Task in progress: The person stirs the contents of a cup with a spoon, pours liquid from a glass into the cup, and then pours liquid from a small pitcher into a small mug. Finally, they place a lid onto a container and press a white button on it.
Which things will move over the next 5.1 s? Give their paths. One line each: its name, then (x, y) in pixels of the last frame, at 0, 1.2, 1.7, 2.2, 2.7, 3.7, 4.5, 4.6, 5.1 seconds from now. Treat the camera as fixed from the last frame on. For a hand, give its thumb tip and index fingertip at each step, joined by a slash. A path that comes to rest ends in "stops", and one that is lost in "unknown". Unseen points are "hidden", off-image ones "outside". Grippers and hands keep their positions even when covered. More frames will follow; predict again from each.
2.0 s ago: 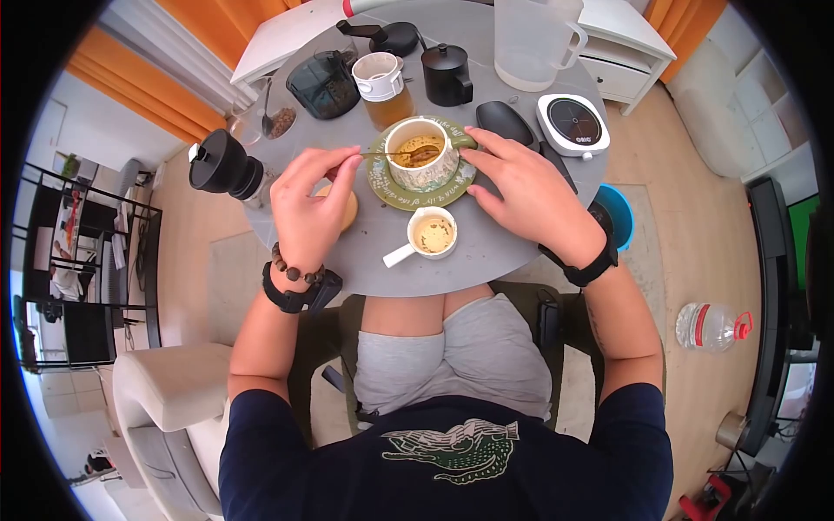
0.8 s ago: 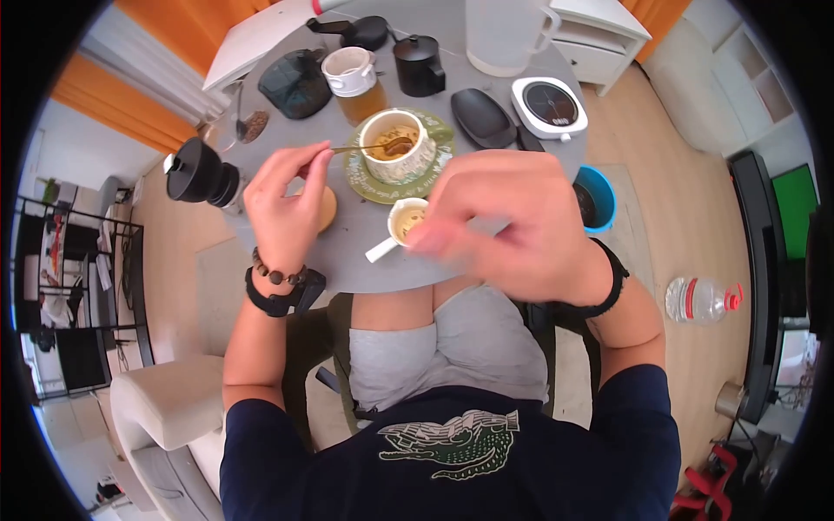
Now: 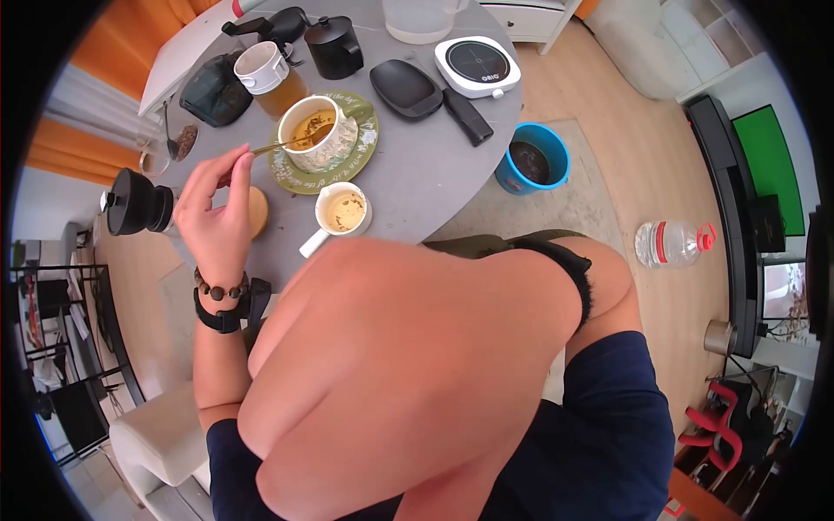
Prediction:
gold spoon: (289, 142) (290, 143) (288, 143) (285, 142) (286, 143) (280, 142) (275, 138) (271, 139) hidden
left hand: (246, 158)/(243, 147) (244, 159)/(241, 148) (242, 158)/(240, 146) (240, 159)/(236, 147) (246, 161)/(242, 149) (245, 159)/(240, 147) (239, 161)/(236, 145) (245, 163)/(244, 144) (229, 164)/(225, 149)
right hand: outside/(329, 429) outside/(331, 491) (263, 484)/(319, 436) (374, 95)/(380, 92) (366, 106)/(370, 99) (366, 128)/(357, 119) (363, 134)/(354, 115) (349, 134)/(339, 115) (257, 164)/(254, 153)

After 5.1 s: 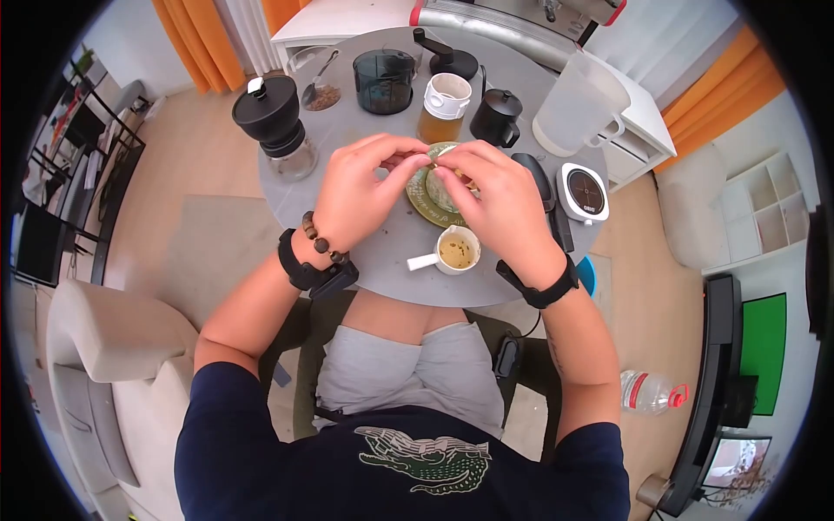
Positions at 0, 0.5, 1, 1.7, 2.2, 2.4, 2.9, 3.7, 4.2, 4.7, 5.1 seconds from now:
gold spoon: hidden hidden hidden (496, 162) (478, 166) (474, 165) (482, 152) (486, 170) (503, 166) (512, 160) (507, 90)
left hand: (421, 160)/(423, 146) (419, 160)/(421, 152) (412, 143)/(411, 134) (371, 186)/(368, 181) (364, 182)/(368, 178) (362, 182)/(366, 177) (368, 183)/(372, 179) stops
right hand: (444, 177)/(443, 167) (435, 170)/(436, 163) (449, 147)/(452, 144) (525, 122)/(518, 144) (504, 143)/(509, 154) (498, 147)/(505, 154) (511, 148)/(517, 147) (525, 150)/(522, 171) (547, 147)/(543, 169) (555, 139)/(552, 159) (550, 81)/(544, 98)

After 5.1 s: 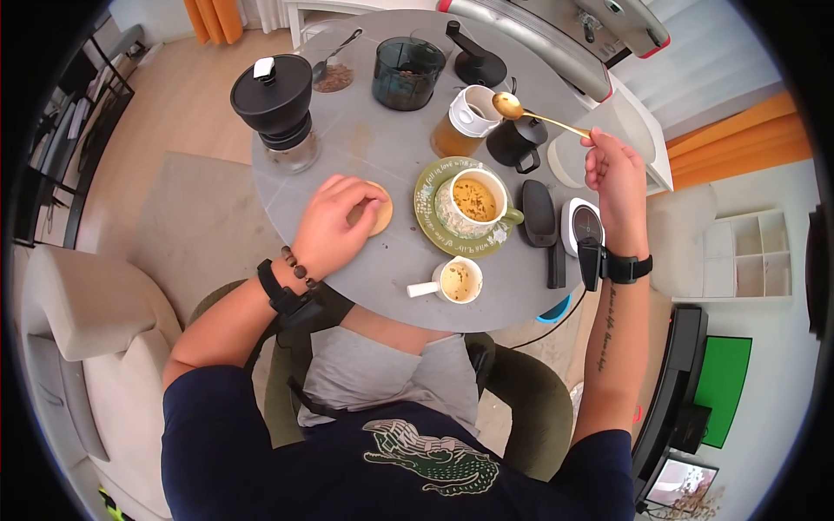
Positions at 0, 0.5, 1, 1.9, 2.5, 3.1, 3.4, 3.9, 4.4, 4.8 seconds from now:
gold spoon: (542, 120) (535, 104) (541, 157) (511, 200) (502, 202) (502, 185) stops
right hand: (593, 128)/(582, 143) (581, 117)/(568, 128) (594, 168)/(579, 182) (552, 201)/(550, 211) (546, 199)/(553, 212) (518, 169)/(531, 160) (557, 162)/(564, 155) (611, 213)/(615, 162) (743, 274)/(754, 234) (741, 287)/(752, 252)

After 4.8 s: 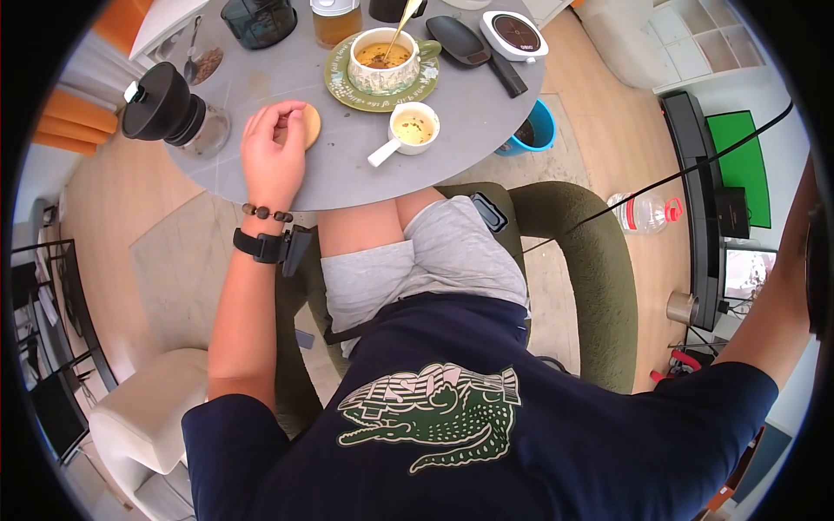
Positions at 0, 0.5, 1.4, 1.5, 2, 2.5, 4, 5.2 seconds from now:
left hand: (296, 112)/(300, 109) (292, 106)/(294, 96) (497, 213)/(503, 205) (484, 221)/(496, 215) (490, 226)/(492, 213) (498, 233)/(491, 215) (493, 228)/(483, 217) (200, 43)/(222, 50)

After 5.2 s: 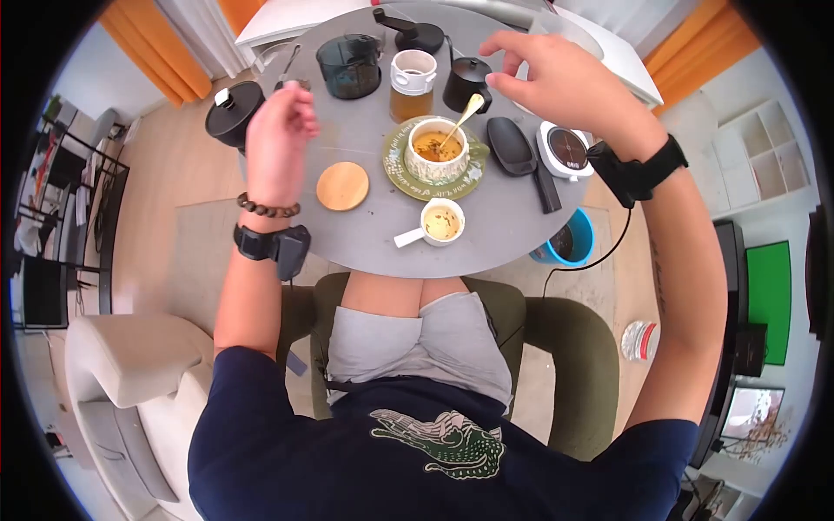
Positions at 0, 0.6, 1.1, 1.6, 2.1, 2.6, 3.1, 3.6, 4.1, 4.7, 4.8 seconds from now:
white drip coffee filter: (413, 72) (413, 72) (412, 72) (415, 53) (414, 56) (416, 57) (415, 55) (422, 65) (429, 92) (438, 96) (442, 95)
left hand: (286, 87)/(303, 100) (338, 138)/(349, 137) (346, 169)/(333, 165) (349, 182)/(328, 187) (345, 185)/(326, 187) (346, 185)/(327, 185) (349, 181)/(330, 183) (348, 170)/(303, 169) (214, 396)/(166, 268) (199, 366)/(177, 284) (196, 360)/(177, 284)
right hand: (495, 77)/(488, 57) (425, 76)/(423, 42) (397, 87)/(404, 40) (394, 66)/(408, 22) (393, 70)/(409, 26) (398, 71)/(416, 27) (399, 69)/(417, 23) (405, 79)/(420, 69) (402, 112)/(397, 59) (422, 123)/(435, 63) (428, 122)/(442, 63)

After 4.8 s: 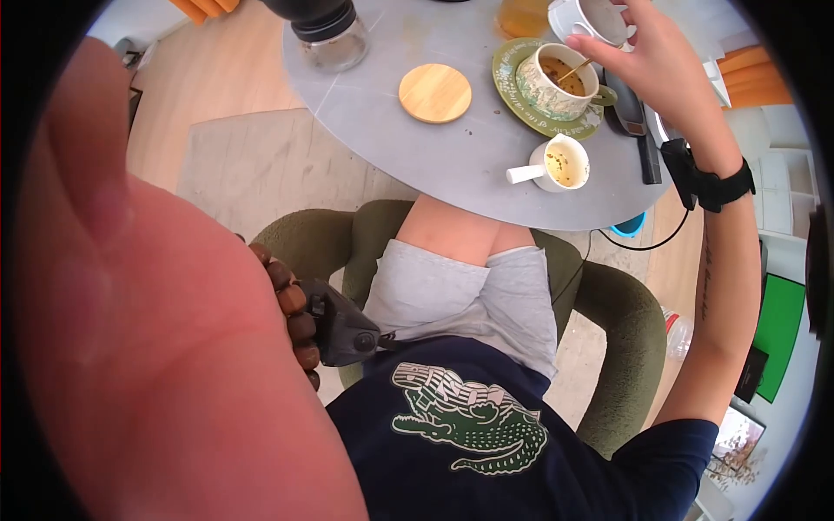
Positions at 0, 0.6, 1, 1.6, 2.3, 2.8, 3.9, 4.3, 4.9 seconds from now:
white drip coffee filter: (589, 22) (593, 52) (581, 62) (565, 60) stops
clear glass of coffee: (523, 16) (523, 16) (523, 16) (523, 16) (523, 16) (523, 16) (526, 5) (525, 5) outside
left hand: (231, 441)/(155, 222) (179, 375)/(171, 236) (144, 342)/(172, 232) (555, 25)/(548, 75) (511, 25)/(509, 30) (520, 30)/outside (528, 29)/outside (534, 32)/outside (539, 21)/outside
right hand: (584, 45)/outside (592, 74)/(595, 7) (577, 82)/(571, 9) (565, 87)/(569, 10) (680, 123)/(694, 67) (713, 111)/(709, 93) (651, 161)/(639, 169) (645, 155)/(633, 166) (640, 154)/(630, 167)

